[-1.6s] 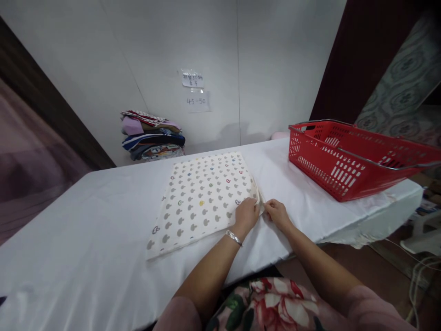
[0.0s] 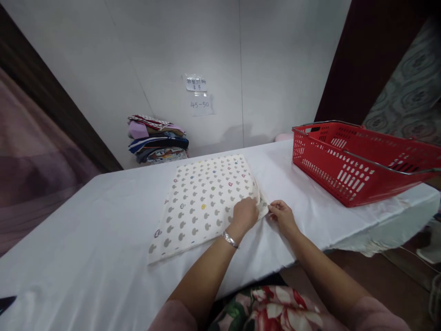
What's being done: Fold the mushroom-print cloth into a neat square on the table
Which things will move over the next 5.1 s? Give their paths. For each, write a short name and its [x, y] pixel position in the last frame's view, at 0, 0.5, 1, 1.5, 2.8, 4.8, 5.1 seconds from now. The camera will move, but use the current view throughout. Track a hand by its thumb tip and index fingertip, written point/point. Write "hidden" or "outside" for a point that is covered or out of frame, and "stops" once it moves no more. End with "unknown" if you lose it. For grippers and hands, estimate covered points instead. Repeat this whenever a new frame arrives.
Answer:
cream mushroom-print cloth: [208, 199] [208, 198] [209, 197] [210, 197] [213, 198] [173, 226] [189, 230]
left hand: [254, 208]/[256, 209] [260, 213]/[262, 213] [261, 209]/[263, 215] [262, 209]/[263, 214] [232, 235]/[237, 227] [135, 310]/[153, 279] unknown

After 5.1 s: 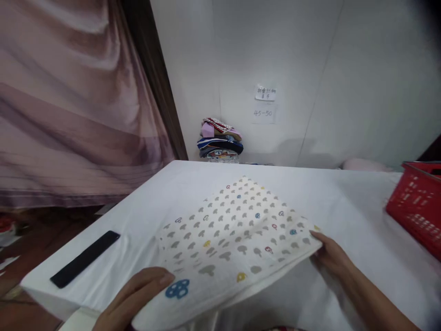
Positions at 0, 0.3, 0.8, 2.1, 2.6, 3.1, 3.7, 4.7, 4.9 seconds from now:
cream mushroom-print cloth: [234, 241] [247, 223] [236, 153] [266, 214] [268, 219] [266, 217] [264, 217] [269, 216] [270, 216]

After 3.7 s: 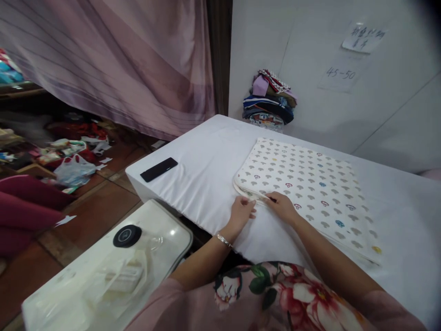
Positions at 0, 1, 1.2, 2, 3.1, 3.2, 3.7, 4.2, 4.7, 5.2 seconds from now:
cream mushroom-print cloth: [307, 188] [312, 189] [311, 190] [310, 189] [309, 186] [309, 188] [299, 180] [297, 179] [302, 182] [306, 184]
left hand: [257, 200]/[249, 201] [242, 191]/[236, 188] [244, 188]/[239, 186] [242, 190]/[242, 189] [240, 187]/[241, 190] [239, 187]/[240, 190] [238, 187]/[238, 188] [240, 187]/[240, 188] [240, 186]/[234, 182] [279, 210]/[280, 209]
right hand: [265, 199]/[262, 198] [253, 193]/[250, 195] [252, 193]/[247, 193] [250, 187]/[245, 185] [244, 194]/[238, 190] [244, 195]/[237, 190] [295, 214]/[285, 207] [376, 255]/[368, 244] [373, 255]/[362, 247] [327, 230]/[317, 226]

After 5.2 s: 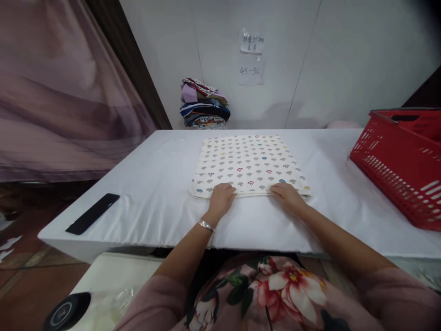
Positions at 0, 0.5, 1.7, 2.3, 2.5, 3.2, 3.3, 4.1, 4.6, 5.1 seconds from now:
left hand: [235, 194]/[236, 193] [238, 191]/[238, 195] [241, 196]/[241, 195] [240, 193]/[241, 193] [236, 185]/[240, 181] [235, 190]/[236, 191] [235, 190]/[236, 192] [235, 190]/[236, 192] [237, 194]/[239, 195] [235, 197]/[239, 197]

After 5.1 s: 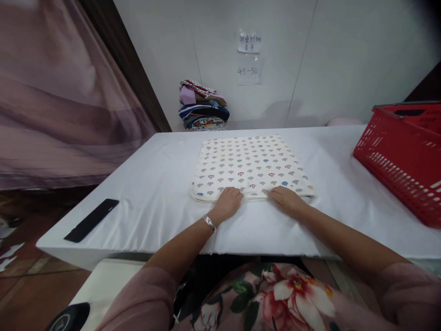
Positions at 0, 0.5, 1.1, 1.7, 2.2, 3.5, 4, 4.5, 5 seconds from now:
cream mushroom-print cloth: [248, 165] [245, 164] [243, 163] [243, 164] [244, 163] [254, 92] [256, 157] [256, 165] [260, 167]
left hand: [237, 199]/[241, 199] [240, 198]/[241, 199] [238, 196]/[241, 197] [237, 196]/[241, 198] [238, 195]/[241, 197] [232, 82]/[236, 83] [246, 185]/[252, 186] [248, 197]/[252, 197] [251, 197]/[253, 197]
right hand: [274, 198]/[267, 198] [271, 197]/[265, 198] [278, 199]/[269, 196] [309, 197]/[307, 187] [317, 194]/[310, 184] [333, 69]/[334, 78] [320, 181]/[324, 192] unknown

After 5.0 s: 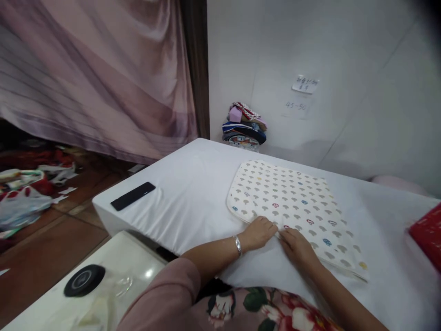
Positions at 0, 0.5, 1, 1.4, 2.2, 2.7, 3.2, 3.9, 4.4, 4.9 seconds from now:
left hand: [271, 232]/[272, 232] [267, 230]/[270, 229] [244, 209]/[245, 209] [236, 206]/[236, 205] [230, 211]/[229, 213] [229, 212]/[227, 214] [227, 210]/[225, 215] [223, 212]/[220, 218] stops
right hand: [281, 240]/[273, 236] [280, 232]/[278, 231] [282, 231]/[277, 226] [281, 236]/[274, 230] [235, 217]/[233, 213] [231, 215]/[228, 215] [231, 222]/[226, 217] [284, 242]/[278, 236] [274, 221]/[268, 219] [253, 194]/[250, 188]

